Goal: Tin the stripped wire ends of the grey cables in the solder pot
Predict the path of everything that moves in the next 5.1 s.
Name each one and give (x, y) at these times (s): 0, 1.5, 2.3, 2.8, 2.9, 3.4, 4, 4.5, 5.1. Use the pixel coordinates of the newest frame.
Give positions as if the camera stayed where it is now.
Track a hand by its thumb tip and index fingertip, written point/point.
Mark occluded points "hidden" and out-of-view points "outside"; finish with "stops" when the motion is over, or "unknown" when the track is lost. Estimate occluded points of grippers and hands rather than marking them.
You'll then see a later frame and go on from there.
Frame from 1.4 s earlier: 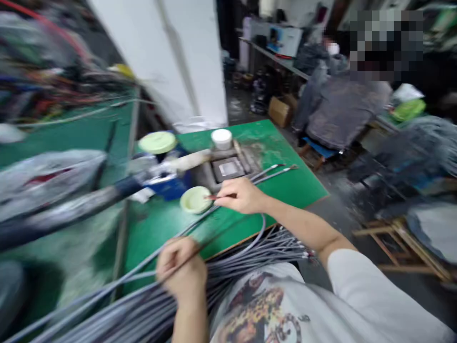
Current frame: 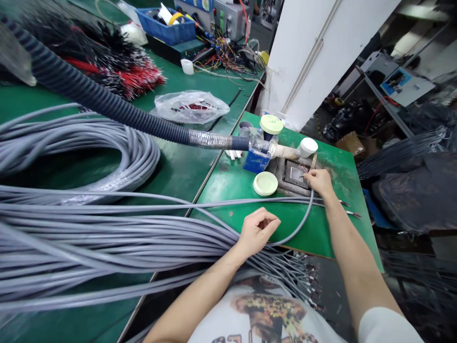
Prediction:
grey cable with stripped wire ends: (301, 224) (306, 224) (307, 222) (328, 256) (332, 259) (330, 269) (331, 281) (321, 291) (315, 289)
left hand: (279, 221)/(277, 225) (278, 220)/(277, 224) (279, 220)/(278, 225) (312, 218)/(309, 211) (317, 218)/(312, 216) (314, 231)/(312, 214) (328, 255)/(327, 257) (325, 260)/(322, 266) (311, 245)/(307, 241)
right hand: (305, 175)/(307, 180) (294, 170)/(296, 175) (306, 174)/(307, 179) (315, 212)/(316, 221) (318, 218)/(317, 225) (325, 234)/(320, 211) (329, 237)/(326, 241) (360, 218)/(358, 225) (314, 226)/(314, 230)

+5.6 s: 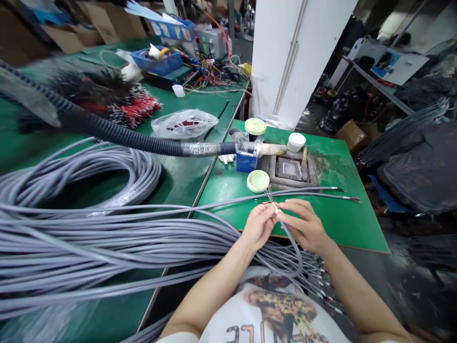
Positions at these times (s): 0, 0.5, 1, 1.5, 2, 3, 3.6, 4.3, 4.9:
grey cable with stripped wire ends: (295, 248) (308, 195) (290, 194) (296, 190) (289, 178) (326, 215) (310, 257) (311, 257) (307, 252)
left hand: (276, 205)/(280, 207) (302, 300)/(314, 296) (289, 234)/(290, 234) (289, 233)/(289, 233) (290, 234)/(291, 234) (285, 269)/(301, 278) (289, 223)/(293, 219) (294, 226)/(297, 227) (291, 227)/(286, 228)
right hand: (287, 225)/(278, 217) (279, 162)/(276, 161) (261, 165)/(261, 165) (268, 161)/(268, 161) (299, 150)/(299, 154) (308, 188)/(302, 178) (304, 243)/(294, 238) (297, 234)/(292, 249) (296, 228)/(295, 242)

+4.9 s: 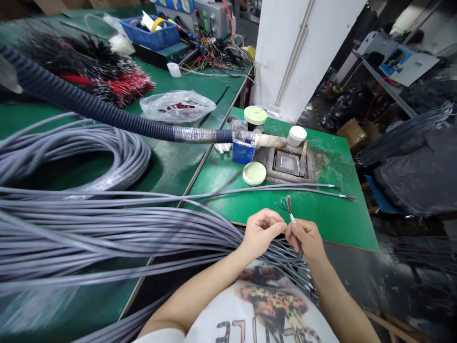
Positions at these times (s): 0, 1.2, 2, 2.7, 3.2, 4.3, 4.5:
grey cable with stripped wire ends: (301, 250) (300, 250) (294, 242) (303, 222) (297, 211) hidden hidden
left hand: (286, 223)/(281, 224) (283, 212)/(281, 213) (274, 208)/(273, 209) (275, 202)/(275, 203) (275, 203)/(277, 204) (292, 199)/(295, 195) (299, 196)/(298, 191)
right hand: (291, 224)/(288, 239) (289, 218)/(283, 225) (279, 203)/(284, 204) (290, 177)/(297, 179) (292, 163)/(294, 163) (360, 253)/(372, 242) (326, 249)/(319, 242)

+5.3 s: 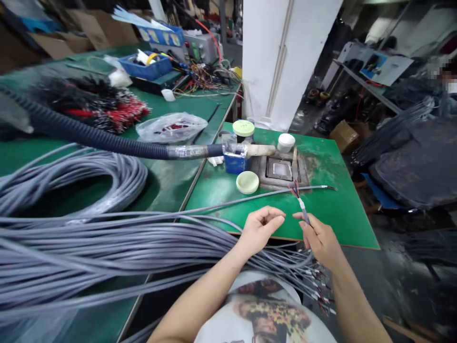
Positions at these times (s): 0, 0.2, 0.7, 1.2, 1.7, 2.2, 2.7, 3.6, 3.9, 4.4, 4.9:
grey cable with stripped wire ends: (306, 218) (295, 221) (288, 227) (291, 225) (273, 228) (254, 232) (245, 279) (236, 249) (259, 227) (264, 218) (280, 208)
left hand: (284, 217)/(283, 219) (282, 206)/(281, 207) (280, 201)/(280, 202) (275, 205)/(275, 205) (271, 199)/(272, 198) (268, 197)/(268, 198) (277, 216)/(277, 215) (261, 201)/(260, 203) (261, 210)/(255, 198) (260, 209)/(259, 201) (259, 208)/(259, 201)
right hand: (302, 223)/(294, 217) (296, 227)/(290, 220) (293, 231)/(284, 224) (293, 227)/(286, 221) (285, 226)/(283, 217) (284, 227)/(282, 216) (283, 214)/(279, 210) (265, 198)/(268, 202) (256, 176)/(261, 181) (250, 175)/(254, 177) (275, 163)/(278, 164)

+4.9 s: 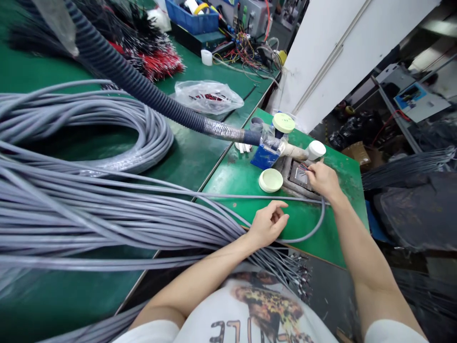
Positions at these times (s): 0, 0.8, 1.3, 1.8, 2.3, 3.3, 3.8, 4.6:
grey cable with stripped wire ends: (318, 227) (319, 223) (307, 229) (318, 223) (315, 220) (334, 257) (338, 266) (324, 276)
left hand: (287, 216)/(287, 208) (287, 215)/(289, 208) (287, 215)/(290, 209) (288, 215)/(289, 210) (288, 214)/(290, 210) (313, 201)/(309, 197) (323, 212)/(317, 202) (325, 246)/(324, 244)
right hand: (307, 172)/(308, 173) (304, 172)/(305, 176) (276, 175)/(277, 178) (301, 169)/(302, 172) (307, 173)/(309, 175) (314, 198)/(312, 205) (333, 223)/(328, 196) (328, 218)/(321, 221)

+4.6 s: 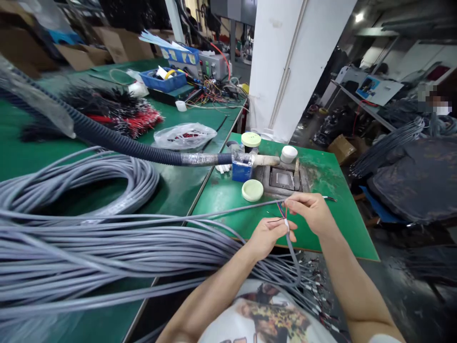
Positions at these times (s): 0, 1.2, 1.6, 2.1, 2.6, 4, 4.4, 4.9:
grey cable with stripped wire ends: (293, 253) (297, 208) (287, 202) (286, 202) (298, 194) (291, 264) (292, 273) (293, 275)
left hand: (290, 227)/(296, 228) (254, 221)/(257, 217) (251, 217)/(254, 213) (251, 218)/(254, 214) (251, 218)/(253, 213) (275, 220)/(283, 225) (277, 227)/(284, 236) (278, 230)/(285, 238)
right hand: (285, 203)/(284, 208) (268, 176)/(265, 174) (255, 173)/(253, 173) (253, 174)/(252, 174) (285, 165)/(285, 164) (287, 248)/(272, 247) (289, 257)/(274, 256) (291, 259)/(276, 257)

